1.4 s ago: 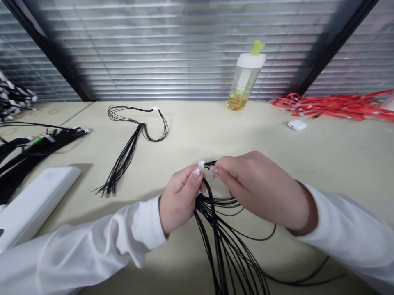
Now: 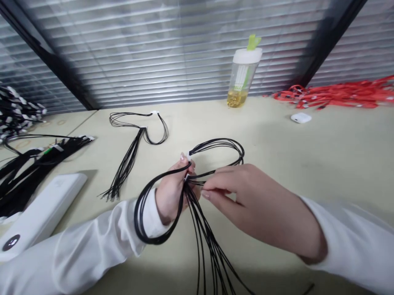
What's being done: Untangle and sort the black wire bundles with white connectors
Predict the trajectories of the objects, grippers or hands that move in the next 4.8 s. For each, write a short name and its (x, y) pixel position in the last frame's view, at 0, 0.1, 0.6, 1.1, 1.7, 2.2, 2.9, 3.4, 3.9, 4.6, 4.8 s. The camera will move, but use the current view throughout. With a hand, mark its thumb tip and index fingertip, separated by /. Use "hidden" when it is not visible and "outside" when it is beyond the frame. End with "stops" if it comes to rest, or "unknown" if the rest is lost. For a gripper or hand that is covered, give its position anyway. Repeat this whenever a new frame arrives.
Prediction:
looped black wire bundle with white connectors: (190, 185) (190, 185) (191, 190) (193, 191) (193, 191) (192, 189) (186, 186) (192, 187) (195, 194) (195, 194) (200, 199)
left hand: (186, 158)/(191, 170) (184, 157)/(191, 170) (188, 159)/(189, 177) (189, 163)/(191, 178) (193, 162)/(191, 180) (192, 159)/(190, 175) (187, 155)/(190, 169) (193, 156)/(194, 173) (198, 162)/(197, 180) (195, 161)/(196, 180) (201, 165)/(198, 185)
right hand: (212, 191)/(218, 205) (206, 191)/(207, 204) (200, 197)/(202, 212) (203, 194)/(205, 210) (201, 194)/(204, 207) (223, 194)/(223, 202) unknown

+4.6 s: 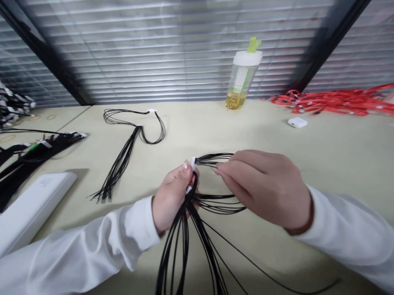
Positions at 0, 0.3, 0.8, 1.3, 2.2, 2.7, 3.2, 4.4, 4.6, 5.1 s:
looped black wire bundle with white connectors: (192, 197) (197, 203) (196, 201) (192, 193) (194, 196) (194, 195) (195, 201) (203, 210) (204, 210) (201, 208)
left hand: (193, 162)/(194, 183) (199, 167)/(196, 188) (201, 167)/(197, 185) (195, 161)/(193, 176) (200, 165)/(192, 179) (197, 165)/(194, 179) (197, 166)/(195, 182) (201, 171)/(201, 192) (200, 172)/(203, 192) (198, 169)/(199, 188)
right hand: (226, 171)/(227, 177) (221, 171)/(221, 178) (221, 169)/(224, 174) (249, 189)/(258, 201) (205, 203)/(222, 219) (296, 208)/(279, 208) (286, 142)/(299, 55) (223, 175)/(221, 171) (222, 175)/(221, 170) (227, 170)/(221, 159)

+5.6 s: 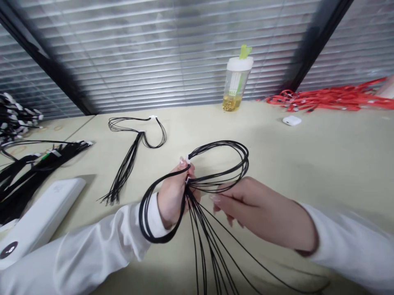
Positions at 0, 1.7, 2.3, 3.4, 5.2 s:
looped black wire bundle with white connectors: (191, 184) (193, 186) (201, 201) (210, 222) (210, 208)
left hand: (187, 161)/(191, 174) (188, 160)/(190, 174) (198, 167)/(199, 185) (213, 183)/(207, 204) (203, 173)/(204, 192)

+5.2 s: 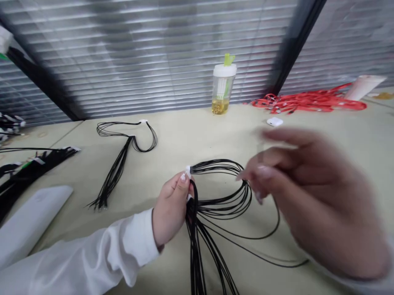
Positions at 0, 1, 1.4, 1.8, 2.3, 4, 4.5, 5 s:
looped black wire bundle with white connectors: (195, 205) (204, 222) (205, 224) (204, 216) (185, 190) (184, 192) (182, 187) (178, 191)
left hand: (190, 173)/(192, 192) (195, 186)/(198, 206) (197, 189)/(200, 209) (197, 180)/(197, 199) (190, 168)/(185, 179) (194, 174)/(185, 181) (185, 167)/(183, 177) (183, 165)/(184, 179)
right hand: (258, 167)/(252, 138) (216, 190)/(223, 187) (215, 192)/(223, 189) (216, 185)/(216, 178) (236, 250)/(284, 269) (192, 200)/(192, 220) (269, 180)/(261, 174) (216, 171)/(197, 165)

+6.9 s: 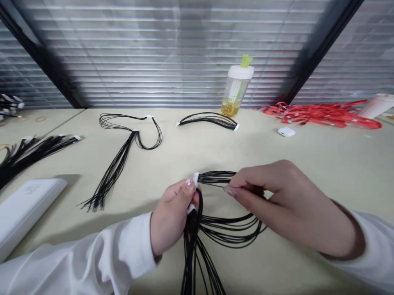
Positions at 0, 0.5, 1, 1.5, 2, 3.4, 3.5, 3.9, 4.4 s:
looped black wire bundle with white connectors: (198, 219) (198, 218) (200, 219) (198, 218) (196, 211) (203, 220) (205, 222) (207, 225) (212, 225)
left hand: (198, 178)/(196, 201) (196, 178)/(196, 203) (199, 179)/(197, 204) (199, 177)/(198, 196) (195, 178)/(196, 191) (201, 182)/(198, 202) (203, 186)/(199, 207) (203, 185)/(202, 208) (205, 188)/(205, 210)
right hand: (236, 193)/(240, 207) (235, 198)/(237, 213) (230, 195)/(233, 208) (218, 186)/(221, 191) (211, 242)/(227, 255) unknown

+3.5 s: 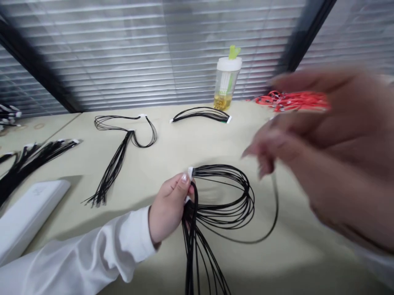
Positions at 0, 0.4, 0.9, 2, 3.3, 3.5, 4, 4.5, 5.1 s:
looped black wire bundle with white connectors: (195, 207) (196, 209) (201, 209) (205, 215) (201, 211) (202, 212) (204, 213) (179, 186) (182, 191)
left hand: (191, 175)/(190, 196) (192, 175)/(193, 196) (193, 178)/(196, 197) (197, 184)/(199, 202) (193, 180)/(194, 201) (194, 180)/(196, 201) (198, 178)/(196, 198) (179, 166)/(180, 174) (181, 169)/(186, 180)

